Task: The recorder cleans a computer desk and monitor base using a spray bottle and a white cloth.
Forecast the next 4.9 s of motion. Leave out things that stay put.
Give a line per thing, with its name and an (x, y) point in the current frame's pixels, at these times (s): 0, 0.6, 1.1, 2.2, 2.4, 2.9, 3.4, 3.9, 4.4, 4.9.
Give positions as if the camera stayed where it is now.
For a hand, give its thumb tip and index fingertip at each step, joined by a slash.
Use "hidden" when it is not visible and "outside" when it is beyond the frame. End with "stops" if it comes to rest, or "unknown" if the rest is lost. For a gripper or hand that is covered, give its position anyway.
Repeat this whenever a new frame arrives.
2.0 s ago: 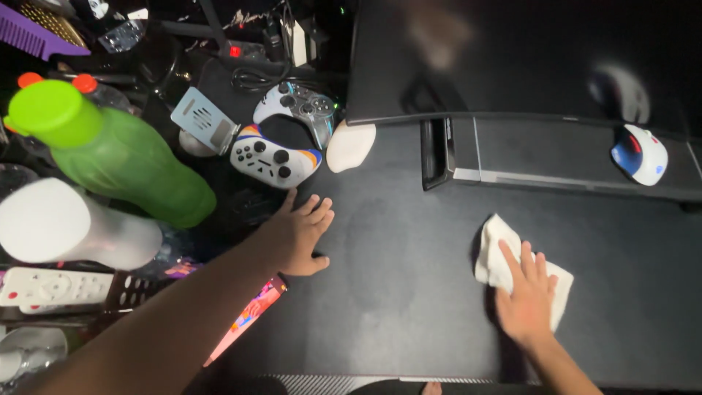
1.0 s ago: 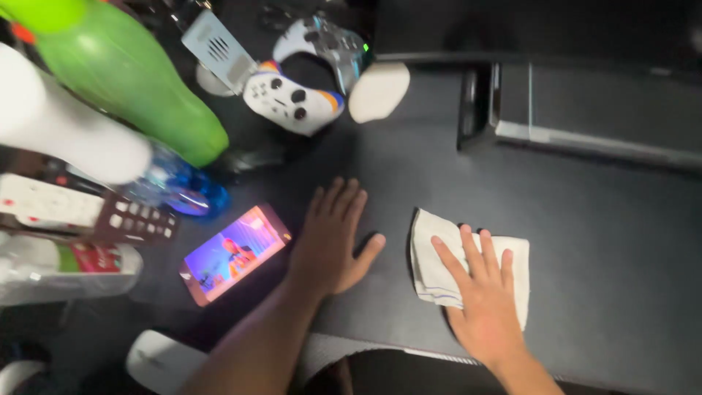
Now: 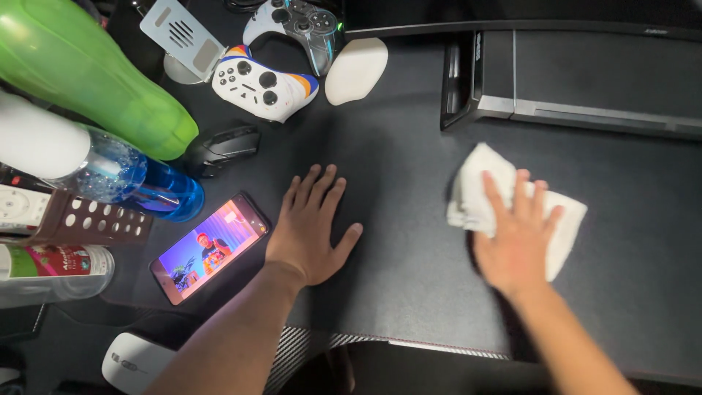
white cloth: (513, 211) (514, 211) (575, 208) outside outside (546, 213) (446, 207) (450, 208) (464, 205) (460, 209)
left hand: (356, 226)/(337, 177) (352, 227)/(333, 178) (352, 223)/(333, 178) (495, 279)/(515, 232) (468, 367)/(494, 322) (342, 253)/(334, 206) (338, 250)/(333, 200) (344, 254)/(339, 203) (345, 251)/(341, 198) (346, 249)/(342, 196)
right hand: (481, 237)/(485, 177) (479, 230)/(497, 176) (560, 223)/(557, 215) outside outside (544, 233)/(554, 216) (415, 240)/(408, 181) (425, 244)/(412, 181) (435, 240)/(424, 178) (434, 248)/(422, 181)

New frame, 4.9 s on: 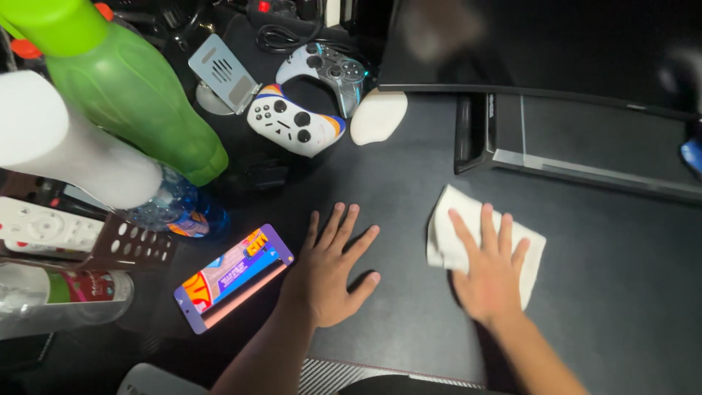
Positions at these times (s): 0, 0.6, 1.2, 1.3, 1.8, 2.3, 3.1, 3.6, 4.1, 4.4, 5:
white cloth: (484, 241) (520, 232) (509, 235) (499, 226) (467, 235) (484, 230) (435, 209) (540, 261) (493, 314) (555, 268) (547, 258)
left hand: (376, 276)/(374, 225) (375, 273)/(375, 225) (377, 272)/(377, 223) (377, 272)/(376, 221) (377, 274)/(370, 220) (387, 287)/(387, 229) (381, 287)/(368, 222) (382, 288)/(368, 222) (377, 286)/(367, 224) stops
right hand: (456, 279)/(447, 214) (488, 260)/(492, 206) (477, 260)/(485, 203) (466, 253)/(477, 198) (438, 267)/(439, 202) (457, 260)/(457, 204) (406, 239)/(406, 178) (515, 296)/(512, 236) (473, 350)/(459, 283) (514, 283)/(533, 233) (506, 282)/(518, 225)

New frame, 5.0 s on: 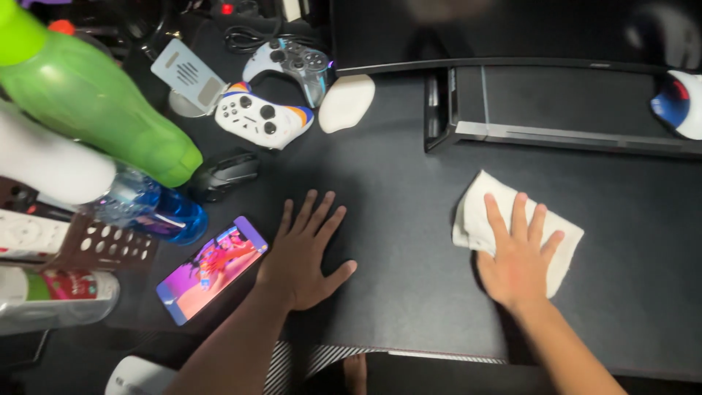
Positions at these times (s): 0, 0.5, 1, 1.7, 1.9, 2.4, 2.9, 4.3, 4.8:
white cloth: (516, 228) (456, 282) (445, 242) (495, 198) (596, 213) (489, 121) (488, 117) (362, 121) (442, 100)
left hand: (352, 265)/(339, 206) (352, 263)/(339, 205) (387, 230)/(375, 186) (446, 167)/(455, 115) (446, 166)/(459, 117) (437, 167)/(438, 116) (432, 170)/(426, 118) (395, 142)/(394, 154) (464, 120)/(455, 109)
right hand: (480, 255)/(487, 198) (440, 323)/(419, 250) (432, 275)/(419, 206) (472, 234)/(461, 174) (567, 218)/(583, 182) (465, 155)/(475, 98) (472, 150)/(486, 86) (518, 91)/(514, 93) (481, 119)/(518, 85)

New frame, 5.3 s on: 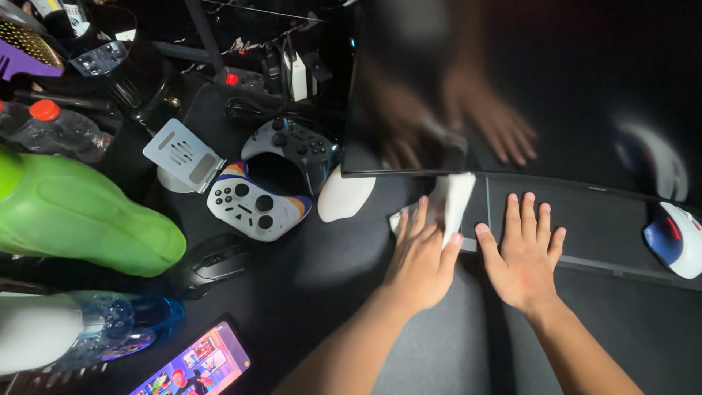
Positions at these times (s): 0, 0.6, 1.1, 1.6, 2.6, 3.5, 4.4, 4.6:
white cloth: (443, 208) (453, 185) (449, 211) (449, 209) (420, 338) (481, 333) (560, 341) (528, 365)
left hand: (455, 236)/(449, 206) (461, 204)/(449, 181) (457, 246)/(454, 218) (460, 241)/(454, 214) (382, 320)/(416, 323) (356, 316)/(354, 279) (355, 313)/(352, 273) (375, 305)/(368, 271)
right hand: (480, 231)/(518, 198) (480, 229)/(517, 196) (481, 229)/(516, 195) (481, 230)/(517, 197) (486, 313)/(445, 316) (443, 357)/(459, 305) (511, 376)/(515, 318) outside/(493, 335)

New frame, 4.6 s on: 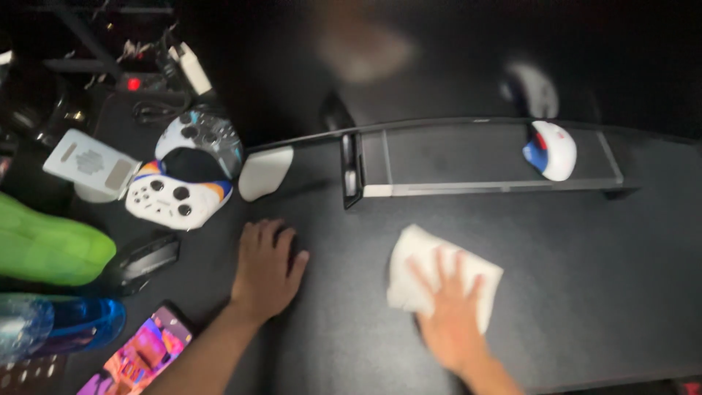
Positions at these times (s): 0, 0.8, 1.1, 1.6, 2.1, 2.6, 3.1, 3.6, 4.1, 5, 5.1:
white cloth: (442, 276) (563, 149) (637, 144) (640, 162) (549, 201) (507, 165) (492, 147) (486, 147) (473, 151) (415, 154) (407, 162)
left hand: (305, 257)/(294, 229) (515, 169)/(530, 128) (537, 170)/(548, 123) (539, 180)/(548, 130) (494, 153)/(507, 130) (440, 143)/(455, 123) (434, 139)/(447, 118) (430, 140)/(442, 117) (419, 141)/(435, 123) (369, 183)/(365, 122) (367, 188)/(364, 123)
right hand: (419, 312)/(411, 259) (558, 163)/(577, 159) (621, 156)/(653, 143) (621, 182)/(654, 162) (530, 206)/(513, 203) (487, 185)/(518, 168) (463, 164)/(496, 134) (454, 161)/(483, 128) (438, 178)/(469, 133) (393, 189)/(406, 137) (390, 206)/(385, 144)

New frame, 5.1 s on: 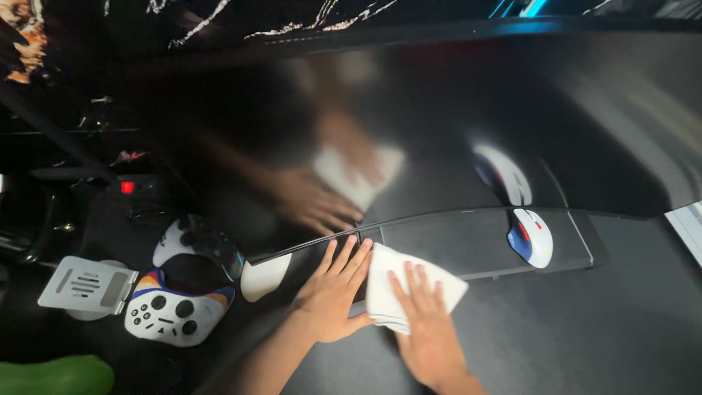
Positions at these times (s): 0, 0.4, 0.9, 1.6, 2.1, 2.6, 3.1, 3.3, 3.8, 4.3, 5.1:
white cloth: (412, 285) (411, 294) (455, 290) (598, 242) (596, 243) (592, 232) (676, 323) outside (638, 290) (667, 237) (651, 275)
left hand: (378, 319)/(368, 252) (380, 336)/(368, 252) (411, 314)/(388, 252) (513, 279)/(496, 223) (511, 284)/(489, 229) (516, 277)/(493, 222) (515, 273)/(489, 221) (536, 250)/(507, 219) (610, 268)/(591, 228) (610, 274)/(581, 230) (612, 274)/(578, 229)
right hand: (401, 330)/(390, 270) (398, 336)/(403, 282) (458, 323)/(457, 285) (579, 262)/(593, 227) (569, 270)/(576, 221) (568, 255)/(565, 214) outside/(665, 312) outside (620, 320)/(613, 274) (633, 252)/(642, 217) (645, 304)/(627, 258)

